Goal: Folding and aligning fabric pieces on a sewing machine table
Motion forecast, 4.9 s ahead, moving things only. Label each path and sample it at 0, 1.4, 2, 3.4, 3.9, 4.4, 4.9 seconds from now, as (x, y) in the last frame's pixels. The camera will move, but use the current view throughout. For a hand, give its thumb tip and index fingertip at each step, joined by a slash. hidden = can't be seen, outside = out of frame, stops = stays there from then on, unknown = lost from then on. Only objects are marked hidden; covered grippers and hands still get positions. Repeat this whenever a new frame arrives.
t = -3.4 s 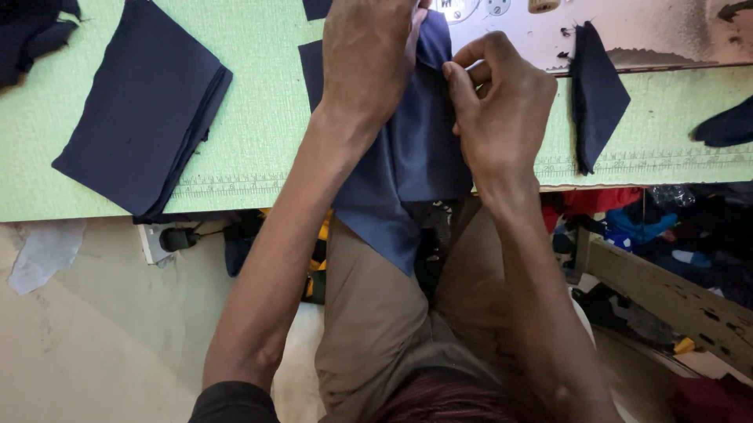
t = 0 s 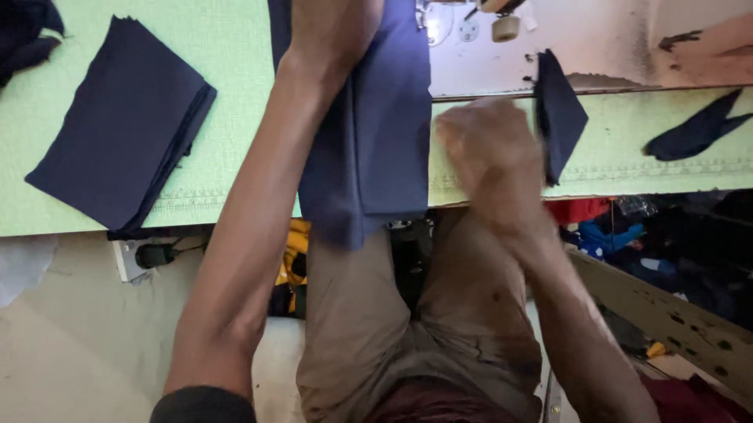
long navy fabric panel: (371, 100) (334, 76) (339, 76) hidden (343, 104) stops
small navy fabric triangle: hidden hidden hidden (561, 109) (551, 110) (552, 119) (410, 163)
small white label: hidden (435, 94) (416, 95) hidden hidden hidden hidden
left hand: (405, 23)/(396, 0) (403, 97)/(408, 95) (411, 117)/(421, 94) unknown
right hand: (447, 128)/(438, 131) (452, 90)/(450, 100) (428, 83)/(434, 98) (549, 134)/(569, 136) (556, 138)/(567, 135) (542, 144)/(548, 143) (412, 178)/(418, 190)

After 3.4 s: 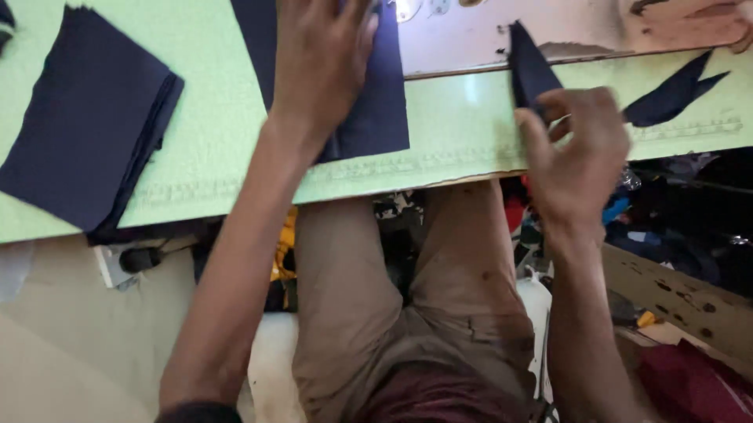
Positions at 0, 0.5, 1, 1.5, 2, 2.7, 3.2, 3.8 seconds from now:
long navy fabric panel: hidden (311, 77) (311, 77) (311, 77) (311, 77) (292, 90) (287, 48) (261, 51)
small navy fabric triangle: (535, 76) (526, 78) (525, 85) (385, 141) (391, 125) (401, 118) (375, 61) (381, 45)
right hand: (526, 103)/(545, 104) (533, 106)/(543, 102) (517, 111)/(523, 109) (391, 154)/(397, 167) (403, 126)/(412, 144) (416, 122)/(415, 115) (413, 56)/(399, 45) (428, 37)/outside

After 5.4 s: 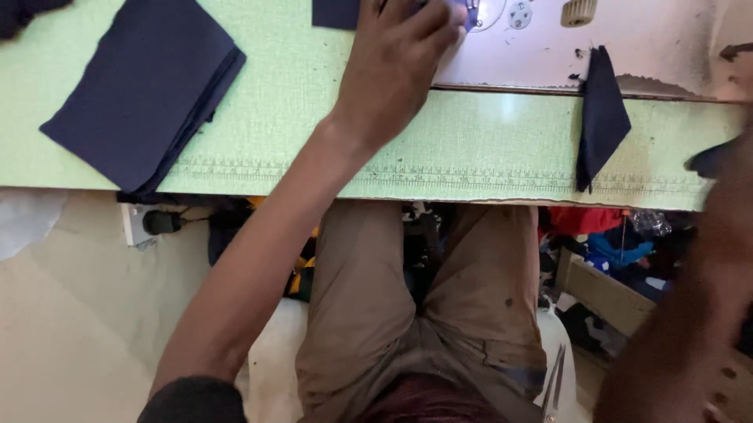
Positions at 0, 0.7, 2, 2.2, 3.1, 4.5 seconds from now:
long navy fabric panel: (339, 12) outside hidden hidden hidden hidden
long navy fabric panel: hidden hidden (398, 197) (424, 194) (405, 176) (362, 150)
small navy fabric triangle: (464, 14) outside hidden hidden hidden hidden
small navy fabric triangle: (604, 120) (604, 120) (604, 120) (604, 120) (552, 138) (448, 41)
left hand: (450, 29)/(459, 30) (173, 81)/(164, 93) unknown

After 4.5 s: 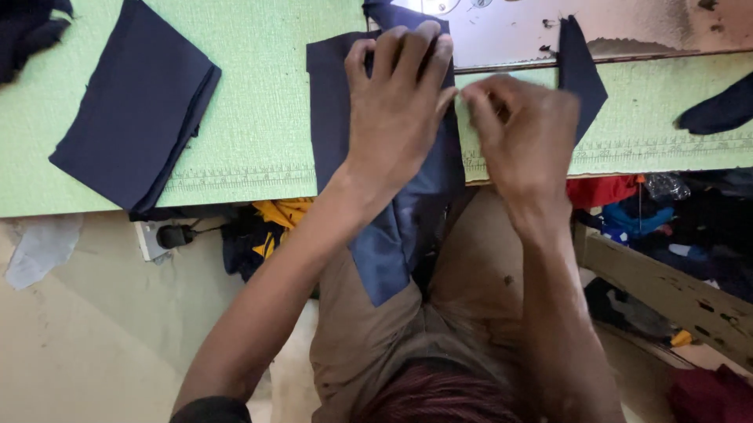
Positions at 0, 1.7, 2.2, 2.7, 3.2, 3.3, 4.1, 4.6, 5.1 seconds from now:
long navy fabric panel: (341, 147) (411, 132) (375, 77) (357, 68) (336, 57) (334, 44) stops
small navy fabric triangle: (414, 28) outside hidden hidden hidden hidden hidden hidden hidden
small white label: hidden hidden hidden hidden hidden (502, 23) (449, 61) (430, 62) (437, 61)
left hand: (450, 79)/(442, 40) (434, 68)/(428, 50) unknown
right hand: (461, 83)/(462, 80) (525, 124)/(520, 89) (432, 155)/(425, 136) outside outside/(543, 1) (523, 10)/(527, 17) (456, 58)/(457, 63) (444, 56)/(449, 66) (454, 51)/(465, 62)

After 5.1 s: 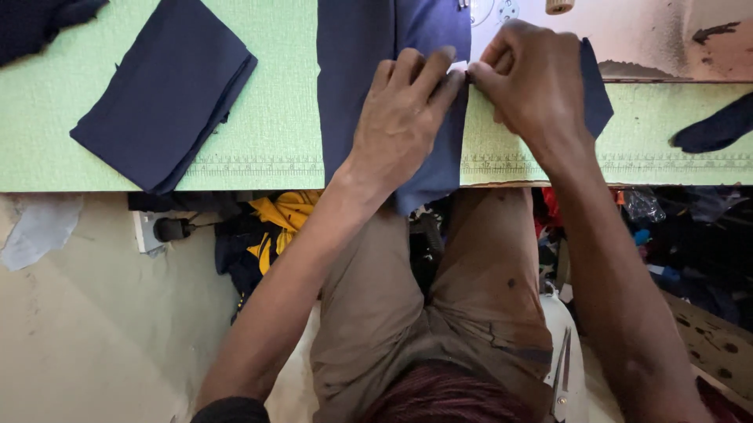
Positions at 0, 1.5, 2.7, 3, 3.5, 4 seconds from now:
long navy fabric panel: (386, 38) outside (374, 93) (374, 93) (374, 93) (405, 62)
small navy fabric triangle: (595, 96) (594, 97) (456, 122) (458, 120) (461, 116) (455, 78)
left hand: (441, 86)/(456, 69) (445, 98)/(452, 79) (455, 84)/(457, 59) (453, 83)/(447, 78) (456, 79)/(452, 66) (465, 114)/(471, 77)
right hand: (473, 60)/(484, 71) (582, 127)/(584, 128) (469, 114)/(475, 127) (472, 110)/(477, 127) (468, 111)/(479, 128) (491, 75)/(491, 67)

